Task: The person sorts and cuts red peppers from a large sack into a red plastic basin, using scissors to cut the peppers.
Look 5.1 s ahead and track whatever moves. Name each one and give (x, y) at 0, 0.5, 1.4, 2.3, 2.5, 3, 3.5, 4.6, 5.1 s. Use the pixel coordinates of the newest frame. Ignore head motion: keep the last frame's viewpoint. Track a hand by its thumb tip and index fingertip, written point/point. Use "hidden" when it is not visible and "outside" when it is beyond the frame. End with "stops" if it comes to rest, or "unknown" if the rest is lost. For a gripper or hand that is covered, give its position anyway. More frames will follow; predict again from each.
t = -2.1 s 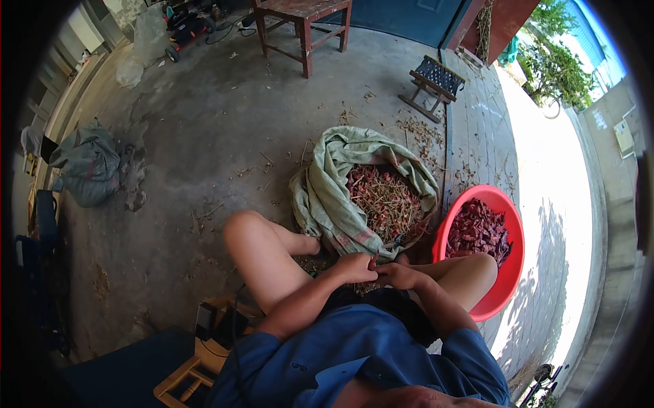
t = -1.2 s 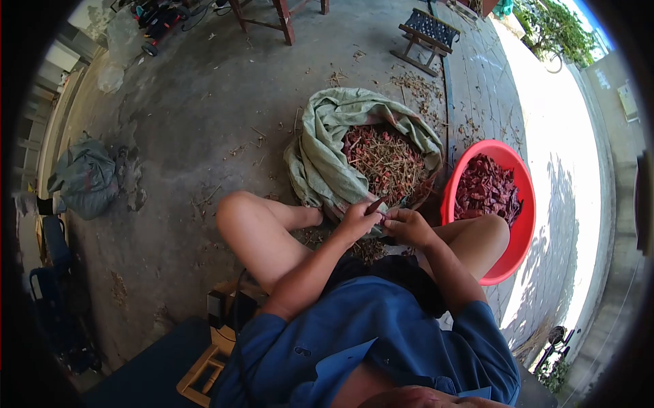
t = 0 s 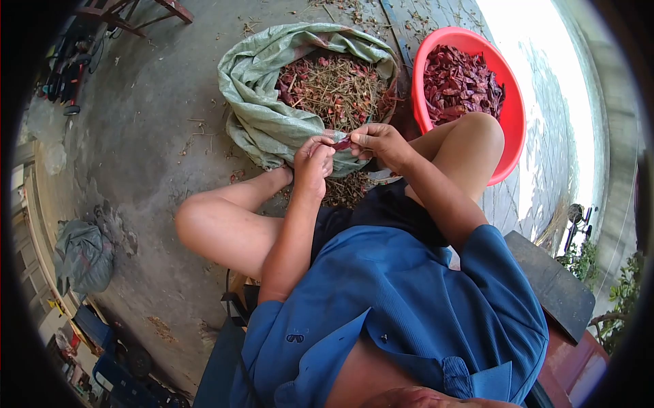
long dried red pepper: (340, 145) (325, 198) (330, 180) (333, 145) (338, 139) (314, 145) (330, 151) hidden hidden
left hand: (334, 150)/(332, 145) (326, 151)/(330, 149) (331, 151)/(340, 156) (333, 142)/(342, 146) (335, 139)/(343, 143) (311, 145)/(319, 148) (328, 146)/(333, 150) (324, 149)/(329, 149) (321, 141)/(325, 141)
right hand: (357, 133)/(353, 137) (344, 185)/(333, 176) (339, 158)/(340, 152) (344, 132)/(342, 133) (349, 124)/(347, 127) (378, 164)/(372, 159) (334, 142)/(331, 140) (287, 104)/(283, 101) (307, 94)/(306, 91)

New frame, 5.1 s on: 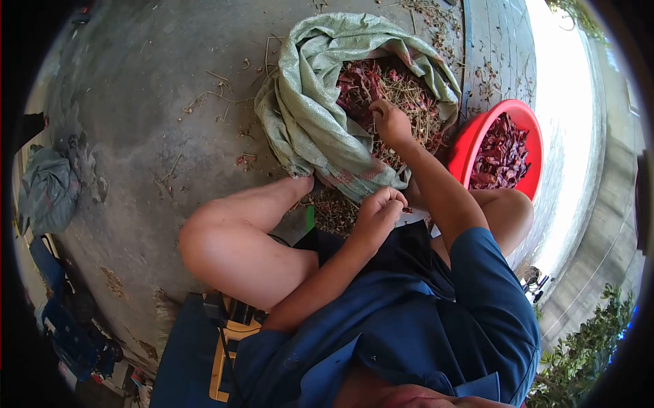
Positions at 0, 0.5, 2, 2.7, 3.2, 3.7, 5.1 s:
dark red dried pepper: hidden (441, 142) (396, 203) (403, 204) (411, 203) (416, 204) (396, 199)
left hand: (400, 204)/(404, 205) (407, 216)/(409, 217) (390, 197)/(395, 205) (405, 208)/(406, 215) (411, 210)/(412, 216) (416, 209)/(416, 217) (393, 198)/(394, 207)
right hand: (376, 114)/(375, 108) (440, 157)/(442, 141) (397, 210)/(401, 202) (408, 203)/(403, 200) (418, 196)/(412, 199) (427, 190)/(423, 195) (417, 173)/(412, 173)

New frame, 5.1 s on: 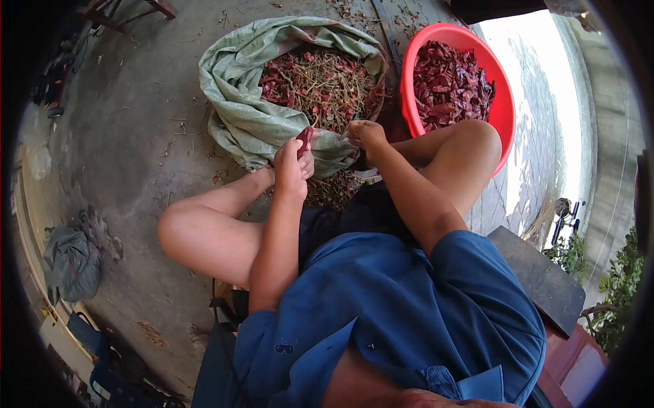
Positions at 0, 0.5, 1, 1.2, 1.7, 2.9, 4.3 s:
teal-handled scissors: hidden (352, 121) (352, 104) (360, 99) (395, 125) (363, 152) (367, 153)
dark red dried pepper: (304, 141) (315, 136) (322, 133) (320, 138) (317, 140) (324, 143) (325, 144)
left hand: (300, 141)/(306, 148) (311, 139)/(316, 145) (318, 137)/(323, 143) (317, 140)/(323, 146) (313, 144)/(320, 150) (322, 146)/(327, 152) (321, 145)/(327, 152)
right hand: (351, 124)/(348, 127) (357, 126)/(356, 117) (349, 111)/(360, 98) (362, 102)/(366, 86) (406, 142)/(408, 123) (357, 161)/(366, 156) (360, 164)/(368, 154)

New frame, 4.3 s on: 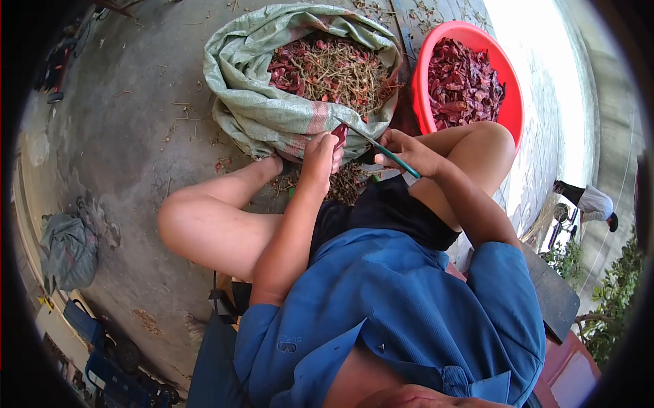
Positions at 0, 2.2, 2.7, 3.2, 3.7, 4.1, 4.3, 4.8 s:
teal-handled scissors: (380, 148) (377, 111) (373, 84) stops
left hand: (336, 137)/(341, 145) (339, 138)/(345, 145) (336, 137)/(339, 145) (343, 138)/(350, 144) (322, 133)/(329, 139) (316, 131)/(323, 135) (315, 132)/(322, 136) (322, 134)/(330, 140)
right hand: (375, 159)/(383, 149) (374, 120)/(388, 113) (335, 127)/(333, 128) (432, 70)/(438, 60) (298, 160)/(292, 157) (298, 89)/(294, 85) (312, 91)/(311, 87) (331, 71)/(327, 76)

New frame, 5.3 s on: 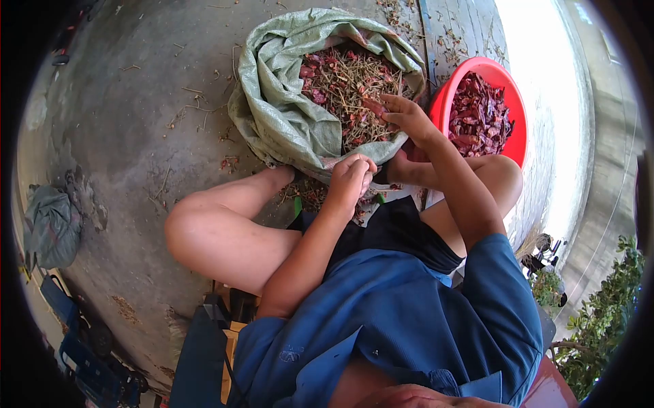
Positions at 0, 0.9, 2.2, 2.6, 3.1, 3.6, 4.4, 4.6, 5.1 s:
teal-handled scissors: (397, 107) (397, 107) (396, 104) (393, 105) (412, 174) (411, 184) (408, 181) stops
orange-red dried pepper: (374, 107) (363, 182) (370, 176) (368, 175) (369, 165) (366, 179) (370, 172) (373, 168) (370, 173)
right hand: (384, 116)/(379, 103) (375, 214)/(367, 208) (400, 121)/(404, 118) (393, 119)/(401, 116) (416, 201)/(418, 183) (416, 216)/(427, 188) (413, 207)/(417, 193) (410, 208)/(416, 201) (408, 212)/(411, 193)

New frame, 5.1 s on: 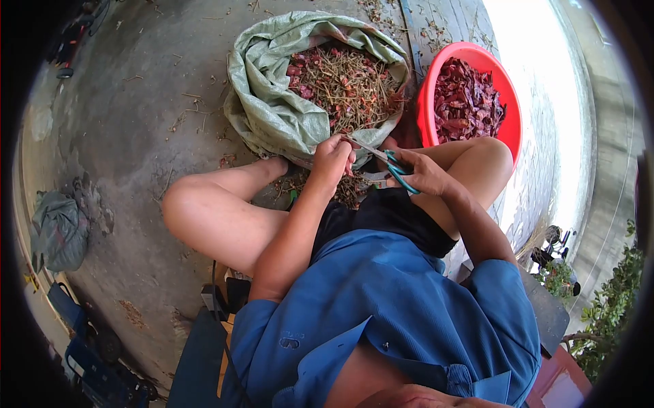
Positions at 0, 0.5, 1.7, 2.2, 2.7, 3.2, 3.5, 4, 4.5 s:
teal-handled scissors: (385, 158) (386, 157) (374, 116) (386, 114) (480, 81) (327, 86) (319, 78) (318, 77) (353, 92)
orange-red dried pepper: (347, 148) (347, 149) (355, 154) (370, 143) hidden hidden hidden hidden hidden
left hand: (349, 147)/(357, 148) (349, 147)/(357, 148) (355, 148)/(364, 150) (365, 152)/(373, 153) (367, 151)/(377, 152) (343, 145)/(352, 146) (343, 143)/(352, 143) (341, 145)/(348, 143) (341, 141)/(347, 140)
right hand: (389, 184)/(393, 168) (389, 181)/(389, 165) (359, 143)/(362, 135) (378, 138)/(384, 132) (473, 100)/(483, 104) (333, 95)/(344, 82) (325, 86)/(331, 71) (328, 79)/(330, 72) (363, 102)/(375, 97)

